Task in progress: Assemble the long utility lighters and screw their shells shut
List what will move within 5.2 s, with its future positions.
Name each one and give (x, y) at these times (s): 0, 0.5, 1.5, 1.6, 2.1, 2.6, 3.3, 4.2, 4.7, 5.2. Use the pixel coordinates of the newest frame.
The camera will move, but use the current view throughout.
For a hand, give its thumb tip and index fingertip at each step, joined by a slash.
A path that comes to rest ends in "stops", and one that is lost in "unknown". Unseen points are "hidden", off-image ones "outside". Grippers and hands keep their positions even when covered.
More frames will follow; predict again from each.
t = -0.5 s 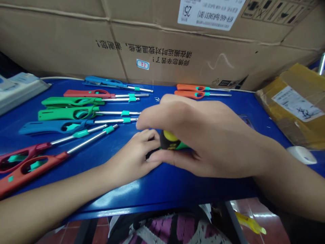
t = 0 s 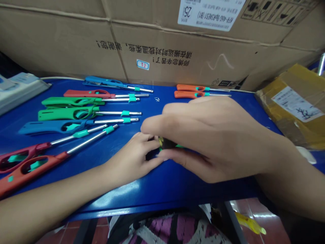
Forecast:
black and yellow screwdriver: (167, 142) (165, 140) (196, 93) (196, 95) (185, 121) (181, 120) stops
green utility lighter: (180, 146) (179, 147) (177, 148) (172, 149) (172, 146) (172, 131) (179, 142) (176, 142) (173, 145) (172, 144)
right hand: (169, 146)/(148, 141) (170, 150)/(150, 139) (183, 93)/(205, 95) (193, 96)/(204, 95) (191, 124)/(187, 119) (213, 127)/(206, 126) (189, 142)/(187, 144) (185, 144)/(183, 145) (186, 146)/(183, 150) (184, 145)/(182, 148)

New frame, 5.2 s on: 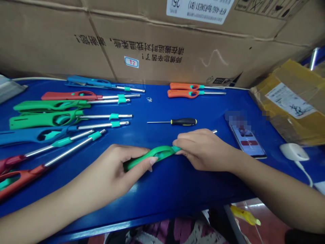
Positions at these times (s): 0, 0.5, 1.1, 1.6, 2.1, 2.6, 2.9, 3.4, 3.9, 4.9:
green utility lighter: (162, 152) (163, 144) (160, 149) (162, 138) (162, 142) (191, 89) (186, 86) (195, 87) stops
orange utility lighter body: (12, 182) (12, 182) (12, 182) (12, 182) (12, 182) (12, 182) outside (71, 161) (143, 147) (161, 148)
metal nozzle tube with wired igniter: (75, 148) (75, 148) (75, 148) (75, 148) (75, 148) (75, 148) (105, 150) (149, 152) (179, 146) (194, 148)
teal plastic trigger: (5, 183) (5, 183) (5, 183) (5, 183) (5, 183) (5, 183) (58, 168) (115, 153) (150, 143) (176, 144)
left hand: (157, 162)/(154, 170) (155, 157)/(161, 146) (156, 157)/(165, 146) (153, 140)/(150, 147) (154, 150)/(159, 138) (141, 144)/(147, 136) (87, 142)/(90, 144) (143, 161)/(148, 144) (119, 162)/(136, 145) (150, 148)/(153, 130)
right hand: (178, 149)/(177, 152) (180, 141)/(173, 137) (171, 147)/(168, 148) (176, 139)/(172, 134) (167, 154)/(167, 135) (190, 94)/(191, 89) (189, 94)/(187, 85) (173, 109)/(168, 101) (182, 148)/(185, 151) (180, 132)/(185, 135)

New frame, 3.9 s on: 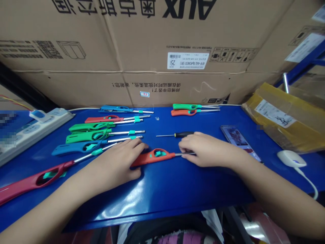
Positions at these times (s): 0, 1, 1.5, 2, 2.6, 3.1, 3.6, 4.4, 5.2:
orange utility lighter body: (153, 157) (168, 157) (167, 159) (168, 158) (168, 157) (169, 160) (168, 159) (167, 156) (167, 155)
clear lighter fuel tank: hidden (160, 156) (159, 158) (159, 156) (161, 158) (162, 166) (158, 166) (162, 169) (157, 148)
metal nozzle tube with wired igniter: (183, 155) (195, 156) hidden hidden hidden hidden hidden hidden hidden
teal plastic trigger: (159, 154) (180, 154) (179, 153) (179, 151) (177, 154) (176, 157) (178, 156) (179, 153) (180, 148)
left hand: (136, 167)/(148, 153) (160, 155)/(161, 141) (162, 160)/(164, 158) (162, 160)/(161, 158) (164, 161)/(164, 159) (165, 167)/(165, 166) (163, 167)/(165, 167) (162, 171)/(168, 166) (159, 151)/(160, 148)
right hand: (185, 155)/(188, 158) (182, 142)/(187, 146) (176, 155)/(178, 154) (177, 154)/(177, 153) (176, 156)/(178, 159) (179, 161)/(181, 166) (181, 159)/(185, 165) (182, 152)/(186, 154) (183, 151)/(186, 152)

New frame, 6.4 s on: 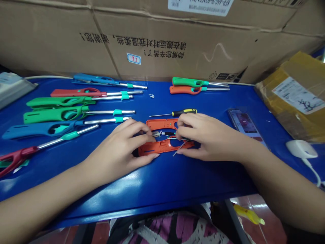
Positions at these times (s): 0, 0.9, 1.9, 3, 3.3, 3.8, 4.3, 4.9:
orange utility lighter body: (162, 146) (162, 154) (164, 160) stops
metal nozzle tube with wired igniter: hidden (198, 136) (192, 138) (200, 134) (188, 135) (185, 135) (186, 135) (191, 134)
teal plastic trigger: (183, 136) (181, 137) (182, 136) (178, 138) (177, 139) (175, 133) (181, 131) (181, 131)
left hand: (156, 153)/(155, 144) (151, 160)/(150, 153) (156, 167)/(159, 159) stops
right hand: (178, 150)/(183, 142) (193, 138)/(196, 138) (181, 139)/(182, 136) (173, 140)/(176, 136) (175, 145)/(176, 134) (184, 136)/(183, 137) (184, 136)/(182, 135) (188, 136)/(186, 135)

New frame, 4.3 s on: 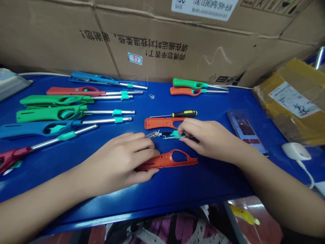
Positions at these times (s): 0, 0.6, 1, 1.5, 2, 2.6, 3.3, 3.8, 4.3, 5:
orange utility lighter body: (165, 160) (165, 160) (164, 157) (161, 148) (159, 147) (161, 148) (160, 147) (157, 147) stops
metal nozzle tube with wired igniter: (186, 137) (192, 135) (197, 130) (198, 135) (200, 138) (193, 138) (187, 143) (185, 146) (179, 143) (179, 145)
left hand: (157, 167)/(159, 159) (157, 167)/(158, 159) (157, 165)/(158, 156) (153, 156)/(153, 148) (152, 156)/(156, 145) (154, 154)/(161, 149) (152, 151)/(159, 145) (150, 146)/(157, 142) stops
right hand: (184, 138)/(182, 137) (188, 137)/(186, 137) (191, 131)/(191, 133) (190, 138)/(192, 140) (196, 147)/(195, 143) (190, 140)/(190, 140) (182, 147)/(184, 146) (181, 149)/(182, 149) (184, 142)/(176, 143) (183, 144)/(175, 148)

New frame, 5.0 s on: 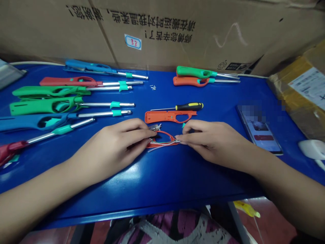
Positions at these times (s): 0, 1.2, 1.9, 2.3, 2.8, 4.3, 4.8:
orange utility lighter body: (157, 143) (161, 147) (160, 147) (159, 147) stops
metal nozzle tube with wired igniter: (182, 141) (194, 144) (203, 146) (200, 148) hidden hidden hidden
teal plastic trigger: (184, 125) (185, 130) (173, 144) (170, 142) (168, 143) stops
left hand: (150, 140)/(159, 136) (154, 143)/(165, 140) (154, 143)/(165, 138) (154, 143)/(163, 138) stops
right hand: (187, 140)/(178, 143) (188, 134)/(192, 133) (183, 147)/(183, 148) (179, 144)/(179, 146) (178, 146)/(177, 149) stops

